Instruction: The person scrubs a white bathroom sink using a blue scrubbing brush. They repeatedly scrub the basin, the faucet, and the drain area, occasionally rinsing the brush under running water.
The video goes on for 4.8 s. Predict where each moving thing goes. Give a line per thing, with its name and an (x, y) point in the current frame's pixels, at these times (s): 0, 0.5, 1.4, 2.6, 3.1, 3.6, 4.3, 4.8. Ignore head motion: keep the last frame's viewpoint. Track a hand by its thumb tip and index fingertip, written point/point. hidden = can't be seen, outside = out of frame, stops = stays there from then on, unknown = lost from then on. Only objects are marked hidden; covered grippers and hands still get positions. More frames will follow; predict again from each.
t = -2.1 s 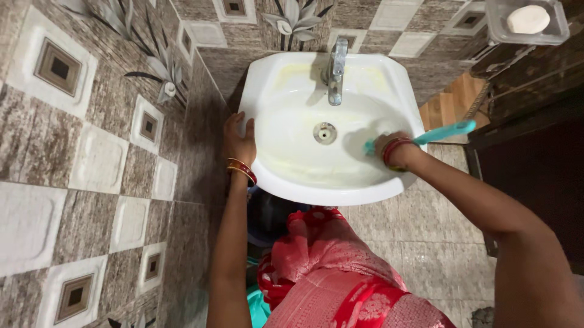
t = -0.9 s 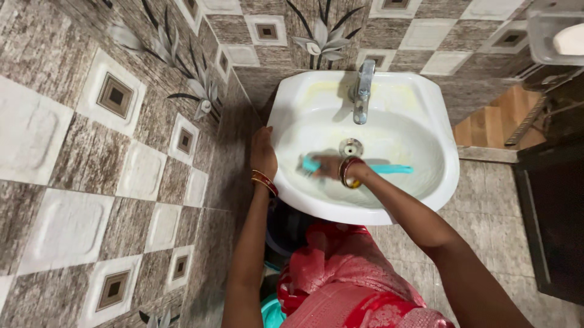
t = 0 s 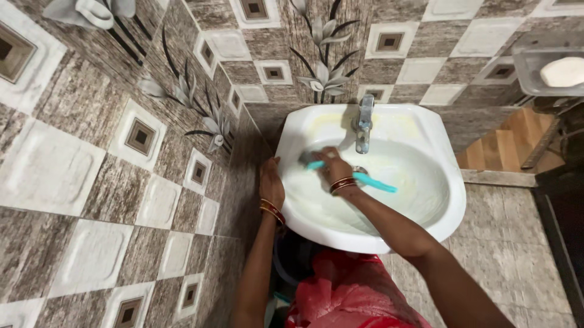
blue scrubbing brush: (351, 175) (372, 169) (413, 181) (407, 177) (396, 145) (399, 128) (416, 141) (403, 138)
left hand: (271, 163)/(278, 159) (292, 169)/(277, 159) (292, 172)/(278, 160) (412, 212)/(425, 190) (392, 162)/(414, 148) (440, 149)/(420, 151) (473, 151)/(456, 161) (445, 159)/(432, 162)
right hand: (321, 168)/(316, 155) (339, 161)/(333, 151) (381, 163)/(373, 155) (404, 163)/(399, 144) (387, 164)/(393, 138) (387, 134)/(389, 137) (400, 147)/(402, 148) (382, 141)/(385, 143)

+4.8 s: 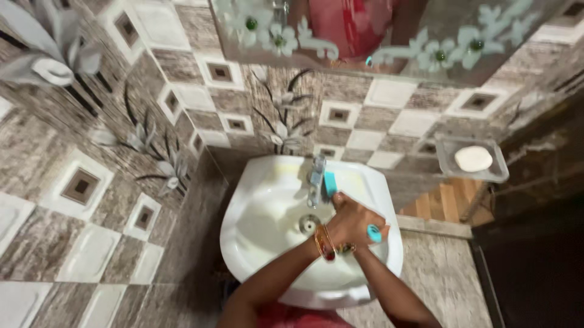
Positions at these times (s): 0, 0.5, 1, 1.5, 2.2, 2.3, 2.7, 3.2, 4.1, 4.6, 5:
blue scrubbing brush: (348, 203) (347, 191) (347, 199) (340, 223) (259, 225) (265, 214) (278, 210) (277, 205) (287, 207) stops
chrome faucet handle: (318, 169) (318, 169) (318, 169) (318, 169) (318, 169) (318, 169) (318, 169) (314, 181) (323, 182) stops
left hand: (380, 229)/(369, 231) (375, 221)/(374, 222) (370, 235)/(360, 235) (360, 256)/(344, 255) (245, 258)/(251, 262) (249, 236)/(254, 245) (258, 219)/(267, 227) (266, 214)/(266, 224) (281, 220)/(278, 229) stops
right hand: (332, 203)/(335, 204) (335, 196)/(337, 198) (331, 200)/(335, 202) (335, 227)/(341, 228) (242, 240)/(252, 234) (244, 223)/(255, 221) (262, 206)/(272, 212) (299, 194)/(308, 174) (327, 217)/(318, 216) (318, 209)/(312, 207) (314, 257)/(311, 256)

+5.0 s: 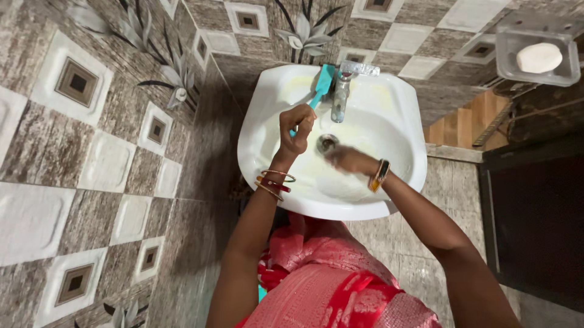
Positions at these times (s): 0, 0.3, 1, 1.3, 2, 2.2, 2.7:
left hand: (309, 117)/(308, 124) (310, 119)/(305, 129) (306, 117)/(301, 129) (302, 115)/(304, 122) (287, 99)/(287, 118) (288, 118)/(292, 132) (292, 109)/(292, 124)
right hand: (332, 162)/(327, 161) (342, 121)/(331, 122) (353, 80)/(359, 66) (314, 130)/(307, 100) (309, 107)/(302, 98) (308, 121)/(300, 110) (306, 116)/(300, 102)

